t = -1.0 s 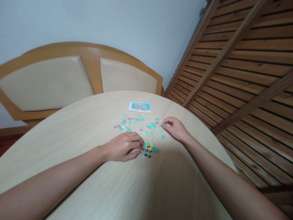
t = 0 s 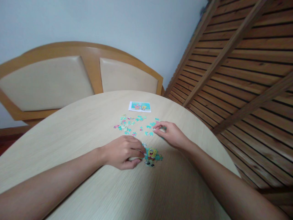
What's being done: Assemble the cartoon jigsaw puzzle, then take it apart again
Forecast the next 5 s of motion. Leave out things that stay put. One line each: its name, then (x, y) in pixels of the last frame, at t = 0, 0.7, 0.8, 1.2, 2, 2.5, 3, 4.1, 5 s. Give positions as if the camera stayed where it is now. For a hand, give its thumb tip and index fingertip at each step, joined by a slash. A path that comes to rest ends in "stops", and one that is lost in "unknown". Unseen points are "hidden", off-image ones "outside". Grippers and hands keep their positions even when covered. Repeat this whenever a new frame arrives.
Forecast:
left hand: (141, 160)/(145, 161) (140, 168)/(147, 165) (140, 168)/(147, 166) (140, 168)/(148, 166) (140, 168)/(148, 165) (141, 166)/(148, 166) (119, 121)/(118, 118) (134, 128)/(132, 121) (141, 161)/(149, 162)
right hand: (155, 130)/(153, 129) (150, 139)/(144, 144) (151, 139)/(144, 145) (146, 139)/(141, 134) (146, 142)/(141, 134) (147, 140)/(142, 134) (150, 146)/(151, 145) (145, 144)/(145, 141) (150, 131)/(144, 131)

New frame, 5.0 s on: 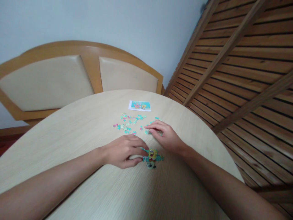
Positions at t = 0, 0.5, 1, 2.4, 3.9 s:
partly assembled SpongeBob puzzle section: (152, 158) (147, 151) (149, 149) (147, 152) (151, 154)
turquoise jigsaw piece: hidden hidden hidden (158, 127) (148, 138)
left hand: (141, 160)/(150, 160) (139, 146)/(144, 148) (139, 145)/(145, 141) (140, 148)/(145, 146) (141, 164)/(149, 160)
right hand: (150, 129)/(145, 130) (144, 151)/(138, 143) (141, 155)/(133, 144) (158, 126)/(156, 126) (149, 141)/(148, 136)

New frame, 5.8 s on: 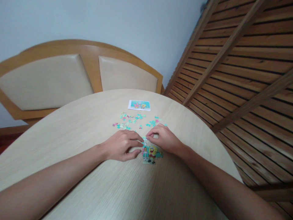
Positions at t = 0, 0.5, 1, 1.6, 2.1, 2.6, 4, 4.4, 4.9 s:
left hand: (140, 151)/(144, 149) (140, 149)/(142, 148) (139, 143)/(142, 142) (135, 134)/(138, 131) (129, 134)/(130, 134) (125, 128)/(124, 121) (129, 130)/(131, 124) stops
right hand: (147, 137)/(147, 138) (162, 123)/(158, 121) (158, 124)/(158, 119) (162, 121)/(158, 119) (160, 124)/(157, 121) (155, 131)/(153, 122) (142, 121)/(143, 118) (144, 123)/(145, 120) (145, 118)/(145, 115)

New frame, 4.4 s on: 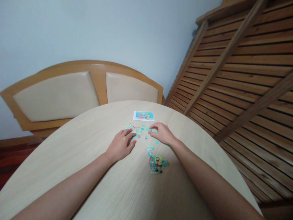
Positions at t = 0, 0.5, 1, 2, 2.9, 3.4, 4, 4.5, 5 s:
light green jigsaw piece: hidden hidden hidden (150, 130) (148, 144) (145, 147) (144, 149) stops
right hand: (149, 133)/(150, 130) (149, 128)/(149, 125) (149, 129)/(151, 127) (150, 129)/(152, 124) (151, 144)/(150, 144) (153, 147)/(151, 146) (149, 161)/(148, 149) (147, 165)/(147, 150) (147, 165)/(146, 152)

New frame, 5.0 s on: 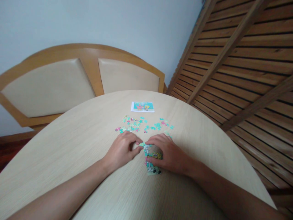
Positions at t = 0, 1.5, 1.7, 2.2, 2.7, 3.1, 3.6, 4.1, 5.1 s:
left hand: (142, 146)/(142, 146) (141, 143)/(143, 143) (142, 144)/(142, 143) (140, 143)/(142, 142) (146, 163)/(152, 160) (147, 164)/(154, 158) (145, 151)/(150, 149) (145, 144)/(146, 142) (144, 147)/(144, 146)
right hand: (146, 161)/(145, 146) (147, 157)/(147, 141) (148, 151)/(145, 136) (157, 139)/(151, 134) (155, 140)/(151, 135) (159, 137)/(154, 134) (159, 137)/(155, 132) (148, 145)/(148, 137) (150, 161)/(145, 150)

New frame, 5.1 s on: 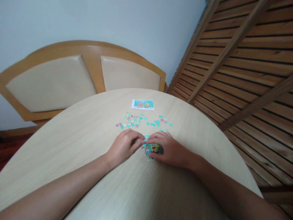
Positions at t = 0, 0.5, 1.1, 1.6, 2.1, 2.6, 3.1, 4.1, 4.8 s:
left hand: (144, 142)/(144, 141) (144, 147)/(144, 144) (143, 147)/(144, 147) (142, 145)/(143, 145) (143, 144)/(144, 145) (143, 145)/(145, 144) (143, 144)/(144, 145) (137, 133)/(139, 126) (132, 129)/(133, 124)

